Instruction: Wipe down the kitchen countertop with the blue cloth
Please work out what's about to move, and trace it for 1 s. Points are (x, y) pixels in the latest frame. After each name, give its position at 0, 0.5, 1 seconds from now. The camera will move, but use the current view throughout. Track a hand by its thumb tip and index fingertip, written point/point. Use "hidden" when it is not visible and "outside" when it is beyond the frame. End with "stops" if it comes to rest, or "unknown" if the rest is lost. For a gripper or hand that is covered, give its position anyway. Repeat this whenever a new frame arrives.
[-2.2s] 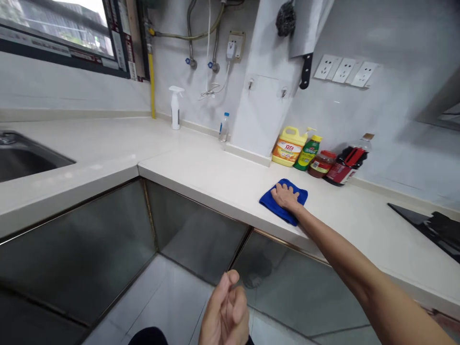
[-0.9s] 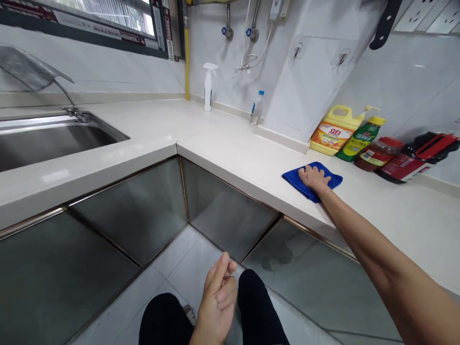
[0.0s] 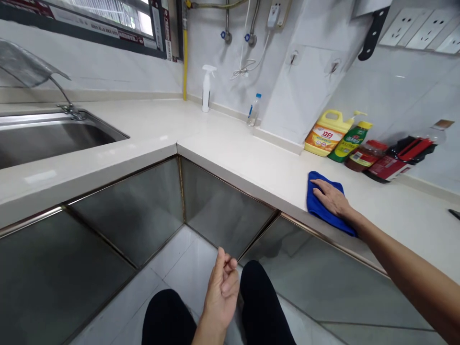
blue cloth: (327, 202) (315, 186) (305, 172)
left hand: (221, 247)/(228, 259) (238, 240)/(237, 240) (232, 240)/(227, 242)
right hand: (314, 188)/(310, 182) (304, 172)/(303, 169) (295, 161)/(297, 160)

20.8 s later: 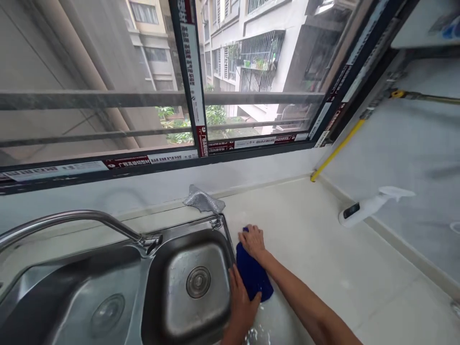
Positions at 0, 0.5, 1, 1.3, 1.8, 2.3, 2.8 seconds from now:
blue cloth: (253, 268) (251, 273) (253, 272) (253, 280) (249, 285) (249, 284) (250, 298)
left hand: (259, 294)/(235, 271) (253, 291)/(235, 272) (253, 292)/(238, 277) (252, 297)/(242, 280) (258, 298)/(247, 282) (255, 301)/(246, 284) (248, 305)/(242, 286)
right hand: (240, 238)/(243, 241) (239, 243)/(242, 243) (241, 244)/(242, 242) (249, 264)/(248, 268) (249, 274)/(249, 278) (250, 276)/(251, 279) (246, 280)/(247, 273)

